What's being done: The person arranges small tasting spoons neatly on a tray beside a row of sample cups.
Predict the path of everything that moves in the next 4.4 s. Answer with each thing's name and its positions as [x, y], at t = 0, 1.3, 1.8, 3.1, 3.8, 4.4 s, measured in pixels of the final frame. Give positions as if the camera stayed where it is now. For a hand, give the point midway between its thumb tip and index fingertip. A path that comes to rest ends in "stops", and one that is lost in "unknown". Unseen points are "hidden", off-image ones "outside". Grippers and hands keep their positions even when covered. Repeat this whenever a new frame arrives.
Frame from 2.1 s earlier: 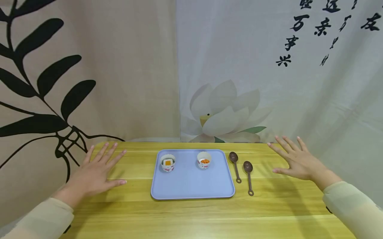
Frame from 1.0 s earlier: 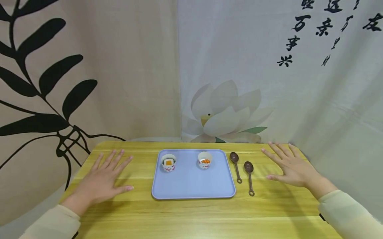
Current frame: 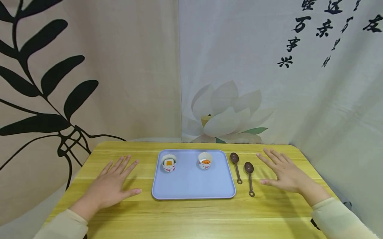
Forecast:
left hand: [136, 174] [145, 176] [150, 177] unknown
right hand: [255, 167] [246, 172] [241, 174] [226, 176] [223, 177] [222, 179]

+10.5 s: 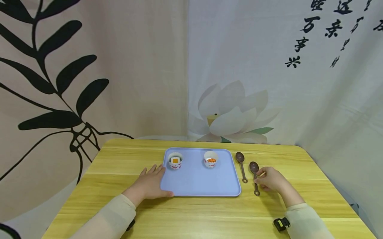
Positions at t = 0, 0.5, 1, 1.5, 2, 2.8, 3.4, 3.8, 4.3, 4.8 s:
brown tasting spoon: [255, 177] [256, 178] [256, 178] [256, 179] [256, 179] [259, 177] [256, 172] [255, 170] [253, 167] [246, 167]
right hand: [252, 178] [252, 179] [251, 179] [251, 180] [251, 180] [253, 177] [252, 174] [251, 173] [248, 170] [240, 166]

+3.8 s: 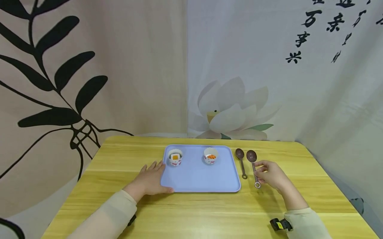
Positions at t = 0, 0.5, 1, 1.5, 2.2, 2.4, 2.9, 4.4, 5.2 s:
brown tasting spoon: [254, 167] [251, 164] [243, 162] [233, 159] [218, 157] [214, 158] [206, 157] [192, 160] [190, 163]
right hand: [250, 169] [248, 166] [239, 163] [229, 160] [215, 159] [210, 159] [202, 158] [189, 161] [186, 165]

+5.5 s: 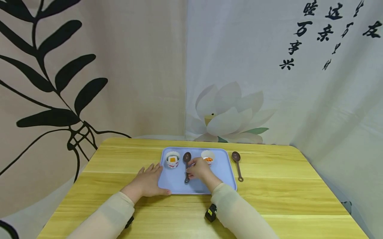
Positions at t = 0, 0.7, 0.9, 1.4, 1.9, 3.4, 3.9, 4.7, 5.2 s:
right hand: [183, 168] [182, 170] [182, 170] [182, 171] [182, 171] [192, 160] [199, 159] [217, 158] [229, 159]

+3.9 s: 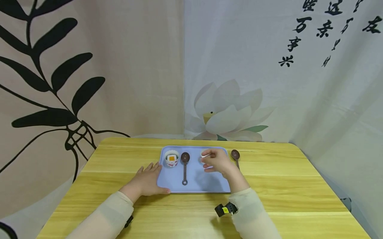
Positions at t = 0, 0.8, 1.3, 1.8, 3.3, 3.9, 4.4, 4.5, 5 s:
right hand: [198, 157] [216, 157] [228, 157] [235, 158] [235, 161] [234, 162] stops

